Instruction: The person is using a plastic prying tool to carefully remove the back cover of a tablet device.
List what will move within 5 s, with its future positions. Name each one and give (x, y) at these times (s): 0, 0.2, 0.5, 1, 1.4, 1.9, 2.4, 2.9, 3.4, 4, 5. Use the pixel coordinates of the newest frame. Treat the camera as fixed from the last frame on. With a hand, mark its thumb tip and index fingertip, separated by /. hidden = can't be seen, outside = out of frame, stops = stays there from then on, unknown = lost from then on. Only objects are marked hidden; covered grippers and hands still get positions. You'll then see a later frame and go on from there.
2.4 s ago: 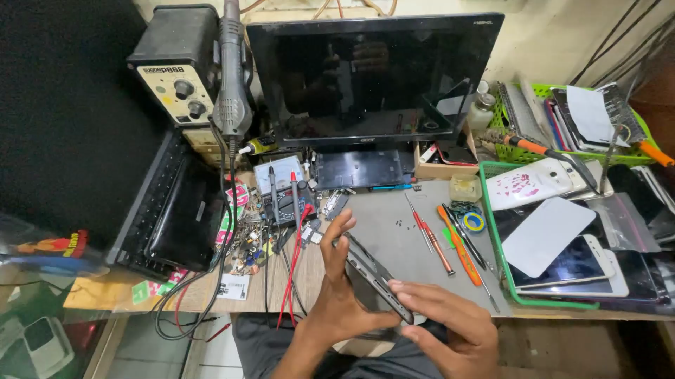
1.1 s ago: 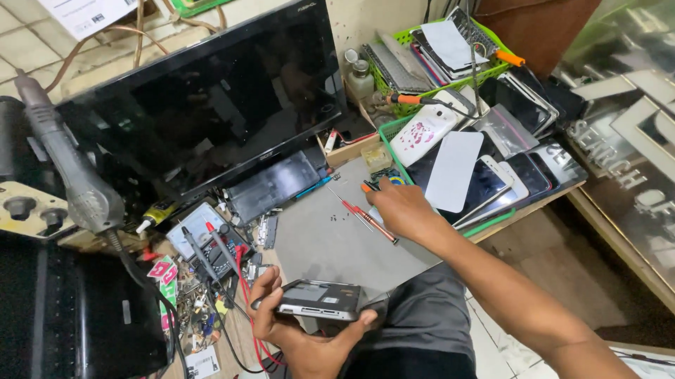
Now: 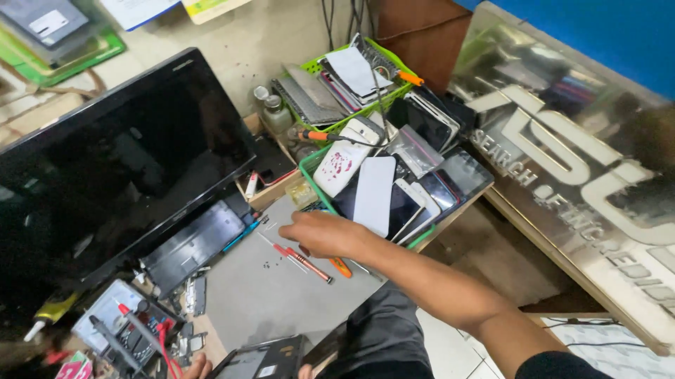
black tablet: (258, 369) (260, 366) outside outside outside outside outside outside outside (272, 374) (266, 375)
green prying tool: hidden hidden (312, 238) (337, 237) (341, 303) (315, 364) (327, 375) (332, 377) (333, 369) (316, 372) (305, 377)
right hand: (310, 249)/(298, 244) (316, 242)/(306, 244) (313, 249)/(306, 240) (334, 254)/(323, 239) (330, 316)/(322, 315) (311, 367)/(306, 367) (328, 377)/(322, 378) outside/(323, 377) (346, 366)/(322, 355) (335, 358)/(312, 350) (317, 360)/(298, 359)

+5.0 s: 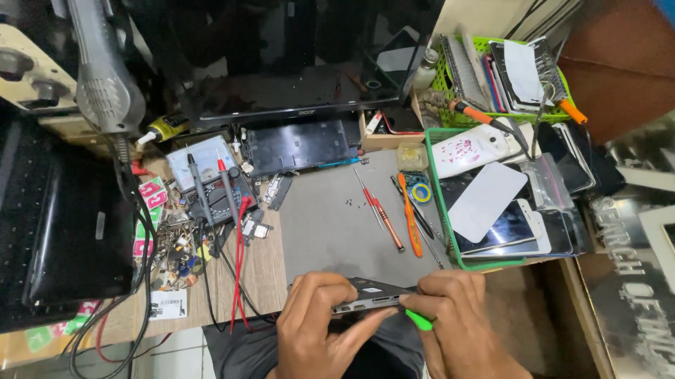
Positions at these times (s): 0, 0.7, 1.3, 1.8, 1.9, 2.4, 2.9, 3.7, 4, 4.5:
green prying tool: (417, 318) (415, 318) (416, 318) (408, 308) (405, 310) (397, 314) (395, 316) (395, 325) (390, 336) (399, 335)
left hand: (392, 307)/(355, 296) (398, 316)/(360, 306) (397, 314)/(361, 302) (383, 303)/(353, 292) (378, 297)/(349, 288) (389, 310)/(358, 296) (381, 300)/(359, 297) (358, 316)/(357, 299) (360, 306)/(350, 302) (367, 307)/(358, 304)
right hand: (422, 309)/(406, 299) (412, 319)/(404, 314) (412, 317)/(401, 310) (400, 309)/(388, 300) (396, 307)/(385, 293) (393, 311)/(385, 303) (409, 310)/(385, 294) (416, 312)/(385, 266) (401, 321)/(399, 274) (414, 324)/(408, 288)

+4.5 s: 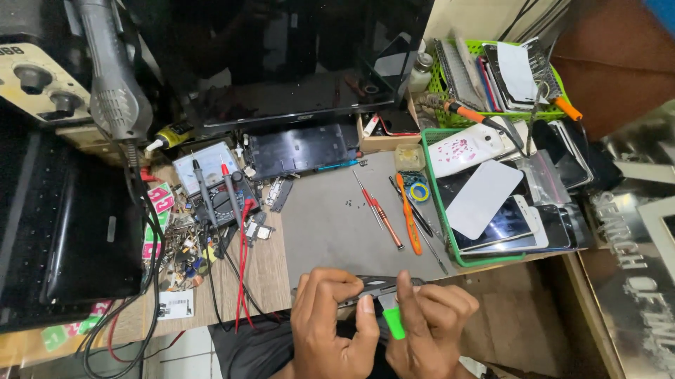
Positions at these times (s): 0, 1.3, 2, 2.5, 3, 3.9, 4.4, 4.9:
black tablet: (374, 287) (375, 289) (343, 269) (399, 280) (401, 274) (400, 270) (397, 276) (380, 253)
green prying tool: (392, 318) (459, 289) (396, 247) (369, 228) stops
left hand: (364, 297)/(357, 295) (363, 296)/(351, 294) (323, 239)/(319, 245) (393, 243)/(377, 248) (426, 258)/(403, 262) (415, 242)/(391, 260) (395, 232)/(378, 250) (372, 204)/(359, 225)
right hand: (412, 314)/(404, 279) (447, 289)/(439, 275) (373, 249)/(360, 232) (439, 299)/(392, 272) (446, 306)/(425, 297) (452, 317)/(423, 299) (438, 304)/(394, 267) (416, 279)/(397, 251)

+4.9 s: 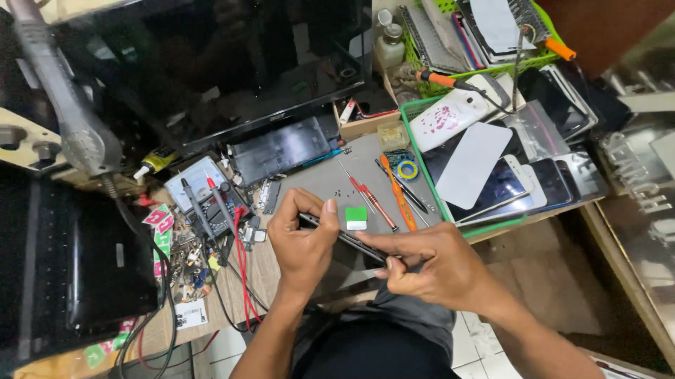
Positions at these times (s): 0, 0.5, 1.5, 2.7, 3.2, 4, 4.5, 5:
black tablet: (346, 242) (343, 234) (326, 232) (319, 236) (314, 246) (312, 252) (290, 236) (308, 235)
left hand: (328, 196)/(320, 219) (321, 193)/(313, 214) (306, 192)/(297, 211) (306, 196)/(294, 216) (260, 188)/(255, 213) (284, 280)/(292, 254) (296, 296)/(287, 262) (321, 288)/(312, 267)
right hand: (391, 262)/(365, 238) (384, 254)/(363, 232) (373, 245)/(348, 228) (359, 260)/(350, 251) (357, 292)/(345, 257) (330, 206)/(325, 208) (304, 180)/(287, 167) (301, 190)/(284, 164)

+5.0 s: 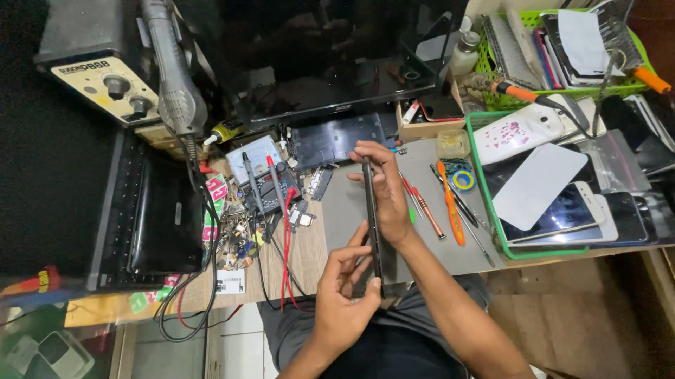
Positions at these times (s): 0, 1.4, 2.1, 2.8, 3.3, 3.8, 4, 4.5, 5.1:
black tablet: (373, 223) (368, 216) (372, 222) (372, 224) (388, 219) (397, 229) (388, 231) (374, 234) (369, 233)
left hand: (376, 278)/(371, 256) (372, 264)/(367, 176) (363, 256)/(370, 186) (353, 239)/(366, 191) (374, 259)/(388, 221) (378, 275)/(388, 253) (369, 277)/(375, 253) (360, 284)/(350, 234) (352, 278)/(352, 245)
right hand: (379, 178)/(359, 151) (364, 267)/(374, 194) (355, 286)/(379, 198) (346, 285)/(382, 195) (355, 273)/(388, 193) (361, 285)/(379, 182) (353, 290)/(375, 182) (344, 286)/(358, 186) (339, 274)/(350, 190)

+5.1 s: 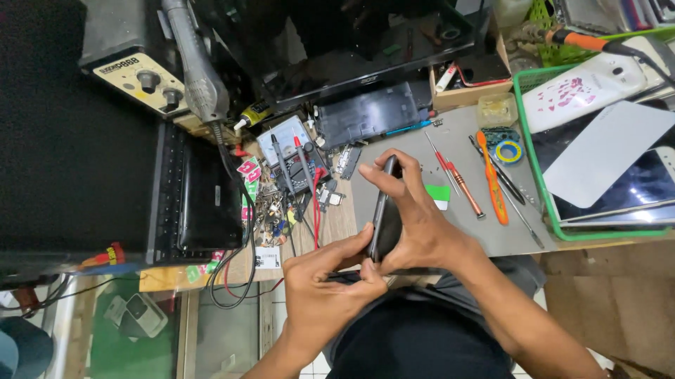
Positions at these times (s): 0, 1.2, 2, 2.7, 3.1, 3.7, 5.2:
black tablet: (385, 216) (360, 240) (350, 244) (387, 209) (400, 205) (385, 211) (388, 212)
left hand: (367, 261)/(366, 228) (349, 297)/(361, 227) (334, 286)/(348, 233) (396, 246)/(376, 186) (359, 219)/(374, 192) (383, 197)/(379, 199) (380, 183)/(410, 190)
right hand: (358, 256)/(362, 171) (346, 302)/(361, 190) (345, 308)/(349, 195) (366, 179)/(407, 116) (464, 229)/(441, 179) (415, 278)/(406, 223) (429, 274)/(403, 222)

